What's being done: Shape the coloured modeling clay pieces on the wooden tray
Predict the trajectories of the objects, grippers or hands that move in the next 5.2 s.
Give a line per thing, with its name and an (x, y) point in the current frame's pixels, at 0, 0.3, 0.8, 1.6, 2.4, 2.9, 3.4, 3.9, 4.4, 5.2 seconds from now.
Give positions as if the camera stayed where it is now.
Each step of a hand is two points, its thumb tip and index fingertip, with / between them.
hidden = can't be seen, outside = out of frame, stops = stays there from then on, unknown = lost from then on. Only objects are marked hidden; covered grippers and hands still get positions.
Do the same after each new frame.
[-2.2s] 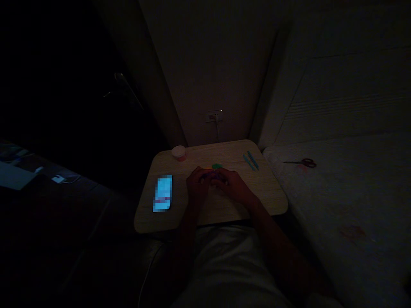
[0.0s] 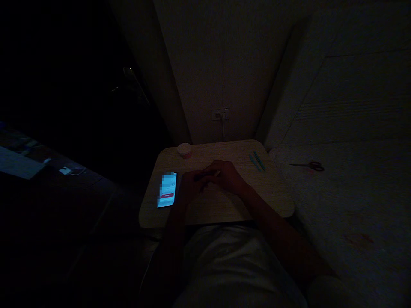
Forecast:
purple clay lump: (217, 157) (218, 148) (219, 150) hidden hidden (188, 146) (184, 161) (198, 162) (203, 163) (202, 166)
small round pink container: (184, 151) (184, 151) (183, 151) (192, 155) (191, 154) (189, 156) (190, 151) stops
left hand: (210, 177)/(209, 179) (190, 166)/(190, 172) (188, 158)/(174, 154) (200, 157)/(194, 153) (198, 156)/(193, 152) (195, 157)/(184, 152) (174, 147)/(188, 156) (190, 159)/(196, 158) (204, 170)/(201, 159) (206, 167)/(201, 163)
right hand: (202, 178)/(202, 176) (217, 148)/(216, 152) (219, 148)/(217, 149) unknown

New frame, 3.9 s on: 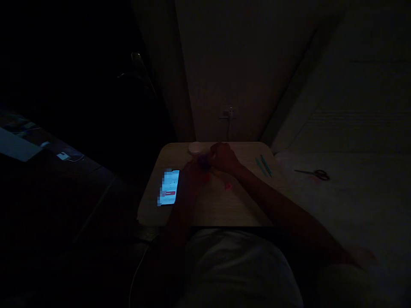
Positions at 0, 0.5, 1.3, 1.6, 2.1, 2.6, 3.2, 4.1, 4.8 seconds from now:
purple clay lump: (204, 161) (209, 162) (210, 166) (219, 170) (221, 171) (224, 176) stops
left hand: (196, 157)/(202, 156) (210, 170)/(207, 158) (214, 168)/(208, 163) (221, 174)/(215, 163) (226, 177)/(218, 163) (225, 179)/(221, 178) (224, 178)/(223, 176) (227, 182)/(216, 163) (231, 185)/(222, 176)
right hand: (210, 157)/(210, 157) (214, 164)/(208, 152) (214, 176)/(208, 167) (219, 172)/(219, 173) (225, 171)/(225, 172) (226, 177)/(228, 171) (232, 176)/(223, 173) (227, 181)/(224, 173) (232, 178)/(228, 180)

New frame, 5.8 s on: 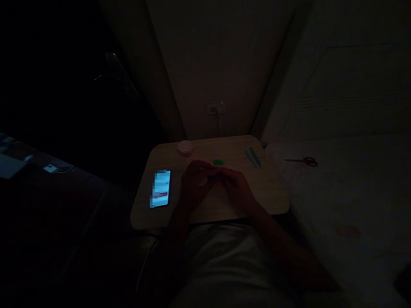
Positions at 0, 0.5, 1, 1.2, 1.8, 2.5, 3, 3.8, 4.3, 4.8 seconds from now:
purple clay lump: (215, 174) (218, 170) (214, 178) (215, 180) hidden hidden (215, 170) (234, 161) (230, 163) (232, 164)
left hand: (219, 178)/(219, 172) (217, 180)/(213, 159) (223, 183)/(224, 167) (224, 183)/(227, 169) (226, 181)/(227, 159) (198, 164)/(205, 159) unknown
right hand: (216, 177)/(211, 173) (216, 175)/(215, 165) (220, 177)/(211, 176) (222, 178)/(213, 175) (219, 177)/(210, 173) (259, 155)/(224, 165) (219, 183)/(216, 164) (230, 162)/(234, 166) (228, 165)/(233, 164) (235, 158)/(236, 163)

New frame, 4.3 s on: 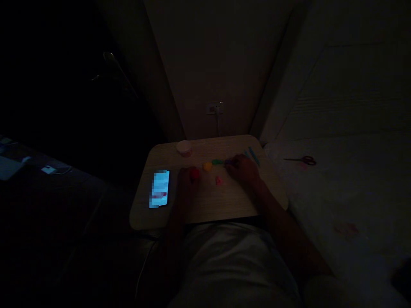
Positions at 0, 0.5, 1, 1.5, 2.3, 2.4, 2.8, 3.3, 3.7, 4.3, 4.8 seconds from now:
red clay lump: (195, 174) (195, 177) (201, 173) (216, 173) (217, 178) (217, 176) (209, 176) (212, 176) (207, 174) (203, 173) (191, 170)
left hand: (196, 176)/(196, 169) (198, 176)/(198, 176) (206, 175)/(202, 166) (213, 175)/(212, 174) (216, 177)/(214, 191) (213, 176)/(212, 191) (213, 174)/(209, 180) (209, 171)/(210, 185) (200, 169)/(205, 179) (204, 174)/(200, 178) (195, 170)/(190, 173)
right hand: (227, 164)/(232, 164) (233, 158)/(235, 163) (224, 166)/(224, 160) (212, 176)/(215, 176) (214, 171)/(221, 180) (215, 169)/(217, 177) (212, 176)/(214, 175) (215, 169)/(216, 172) (216, 164)/(213, 161) (213, 154)/(213, 158) (198, 145)/(195, 144)

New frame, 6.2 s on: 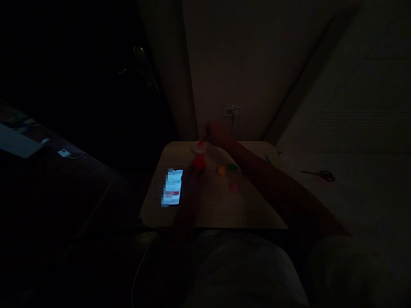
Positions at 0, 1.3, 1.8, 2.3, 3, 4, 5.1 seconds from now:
red clay lump: hidden (210, 167) (216, 172) (225, 173) (225, 173) (222, 178) (226, 178)
right hand: (205, 137)/(205, 137) (211, 168)/(206, 163) (218, 171)/(213, 168) (228, 178)/(222, 167) (225, 175)/(220, 169) (222, 183)/(216, 173) (234, 184)/(229, 179)

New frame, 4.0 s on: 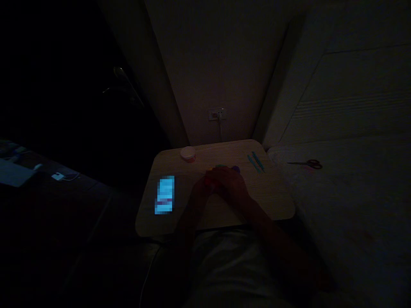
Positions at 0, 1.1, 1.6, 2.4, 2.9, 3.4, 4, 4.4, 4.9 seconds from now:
red clay lump: (209, 181) (211, 179) (212, 183) (218, 193) (215, 186) (226, 176) (200, 176) (200, 173) hidden
left hand: (217, 183)/(213, 177) (214, 180)/(217, 175) (214, 183)/(215, 178) (225, 197)/(225, 187) (220, 187)/(220, 182) (212, 184)/(213, 170) (201, 177)/(203, 173) (202, 179)/(203, 171) (212, 181)/(212, 175)
right hand: (209, 185)/(203, 176) (218, 184)/(214, 180) (212, 188)/(212, 176) (225, 189)/(212, 178) (221, 181)/(214, 175) (222, 177)/(217, 173) (225, 180)/(225, 175) (222, 184)/(219, 183) (221, 183)/(222, 189)

